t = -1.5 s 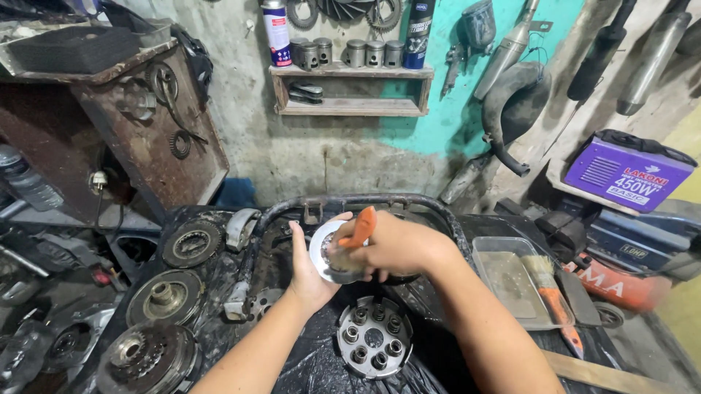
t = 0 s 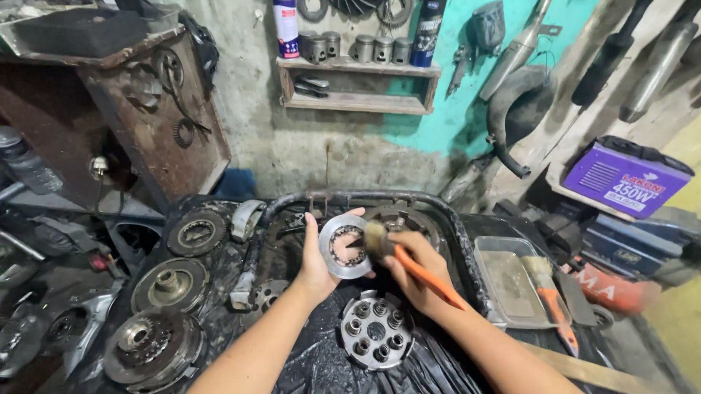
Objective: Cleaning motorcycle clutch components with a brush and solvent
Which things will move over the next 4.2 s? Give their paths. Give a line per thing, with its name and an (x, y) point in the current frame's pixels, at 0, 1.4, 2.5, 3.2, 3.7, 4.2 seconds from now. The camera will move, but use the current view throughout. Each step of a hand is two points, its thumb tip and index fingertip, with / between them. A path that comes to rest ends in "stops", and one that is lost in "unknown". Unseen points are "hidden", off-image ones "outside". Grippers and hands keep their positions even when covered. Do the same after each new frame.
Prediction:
orange-handled paintbrush: (414, 267) (401, 267) (402, 274) (407, 286) (397, 293) (397, 290)
right hand: (390, 260)/(390, 239) (381, 257)/(380, 236) (381, 270)/(379, 246) (382, 273)/(371, 255) (367, 282)/(358, 266) (371, 280)/(361, 259)

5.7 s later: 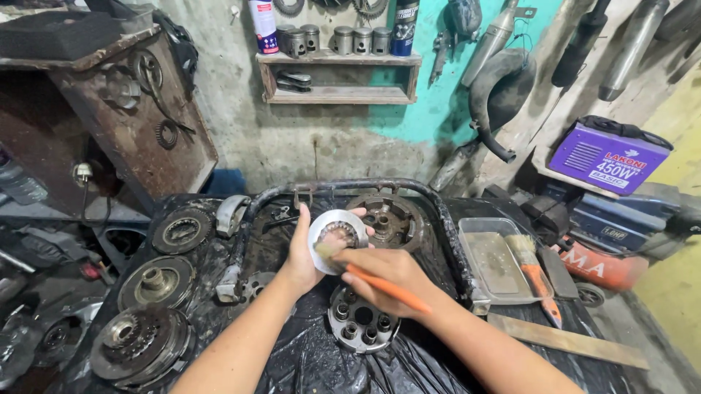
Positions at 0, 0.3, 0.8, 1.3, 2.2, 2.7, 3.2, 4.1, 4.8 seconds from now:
orange-handled paintbrush: (372, 278) (385, 256) (380, 277) (366, 283) (371, 284) (384, 258) (372, 280) (370, 282) (383, 263)
left hand: (298, 205)/(363, 211) (296, 198)/(359, 209) (296, 203)/(359, 211) (294, 206)/(356, 210) (301, 209)/(364, 210) (308, 216)/(363, 220) (297, 209)/(355, 209) (299, 210)/(368, 214) (281, 210)/(357, 210)
right hand: (343, 274)/(333, 258) (359, 245)/(358, 225) (352, 275)/(342, 258) (337, 280)/(328, 260) (342, 279)/(329, 264) (354, 242)/(351, 220) (346, 272)/(335, 272) (339, 278)/(326, 272) (349, 258)/(341, 249)

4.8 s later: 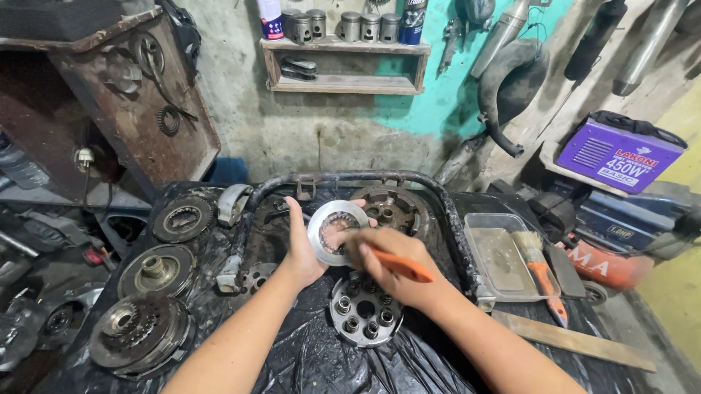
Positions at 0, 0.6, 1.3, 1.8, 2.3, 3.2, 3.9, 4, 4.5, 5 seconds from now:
orange-handled paintbrush: (388, 258) (372, 270) (380, 257) (369, 269) (396, 242) (372, 267) (373, 272) (373, 284) (381, 256) (378, 271)
left hand: (284, 200)/(362, 203) (302, 214)/(367, 217) (293, 207)/(356, 208) (312, 212)/(351, 212) (313, 203)/(365, 205) (317, 215)/(359, 216) (315, 212)/(365, 214) (307, 201)/(365, 202) stops
right hand: (353, 252)/(345, 243) (338, 264)/(330, 242) (345, 251)/(335, 235) (341, 262)/(333, 237) (370, 228)/(366, 206) (340, 263)/(333, 239) (340, 269)/(331, 246) (341, 277)/(327, 262) (356, 244)/(354, 222) (346, 263)/(333, 249)

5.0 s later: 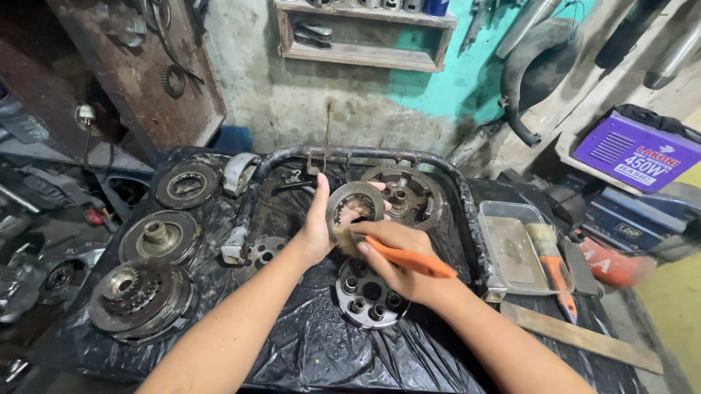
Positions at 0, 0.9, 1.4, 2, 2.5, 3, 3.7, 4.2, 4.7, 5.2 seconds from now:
orange-handled paintbrush: (394, 255) (397, 243) (390, 258) (389, 248) (403, 243) (393, 256) (414, 240) (389, 256) (389, 263) (404, 251)
left hand: (319, 176)/(382, 186) (328, 179)/(380, 187) (328, 176)/(382, 184) (325, 177)/(378, 184) (330, 177)/(380, 184) (328, 177)/(383, 187) (332, 182)/(384, 195) (331, 179)/(381, 187) (322, 177)/(383, 186) (321, 176)/(381, 184)
right hand: (360, 244)/(348, 228) (366, 229)/(360, 207) (355, 249)/(343, 234) (364, 242)/(356, 222) (375, 228)/(372, 210) (362, 249)/(352, 234) (385, 220)/(381, 202) (356, 245)/(349, 225) (356, 252)/(345, 238) (372, 236)/(363, 226)

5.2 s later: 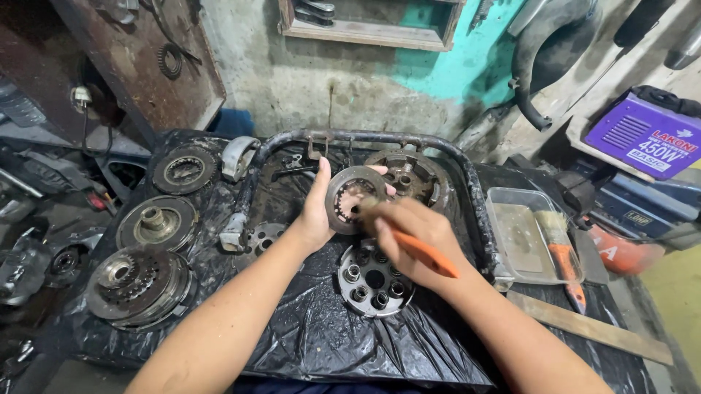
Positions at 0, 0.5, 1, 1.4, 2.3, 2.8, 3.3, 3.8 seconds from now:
left hand: (321, 160)/(384, 169) (325, 161)/(382, 171) (321, 162)/(382, 172) (322, 160)/(385, 169) (327, 162)/(389, 174) (332, 166)/(392, 179) (325, 161)/(391, 175) (333, 173)/(385, 184)
right hand: (374, 224)/(365, 214) (391, 206)/(385, 196) (376, 214)/(370, 198) (366, 226)/(357, 210) (376, 233)/(359, 226) (393, 211)/(390, 195) (371, 242)/(355, 232) (388, 211)/(383, 192)

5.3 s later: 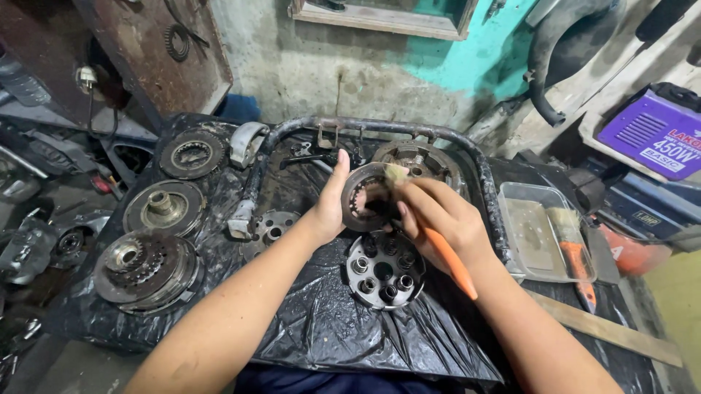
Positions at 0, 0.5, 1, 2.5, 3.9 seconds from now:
orange-handled paintbrush: (430, 231) (420, 227) (451, 240) (397, 242) (436, 210)
left hand: (344, 155)/(403, 170) (356, 162)/(403, 171) (348, 160)/(401, 168) (341, 148)/(396, 158) (334, 150)/(392, 162)
right hand: (401, 205)/(395, 190) (389, 213)/(385, 193) (413, 215)/(407, 202) (388, 250)/(384, 249) (415, 198)/(417, 178)

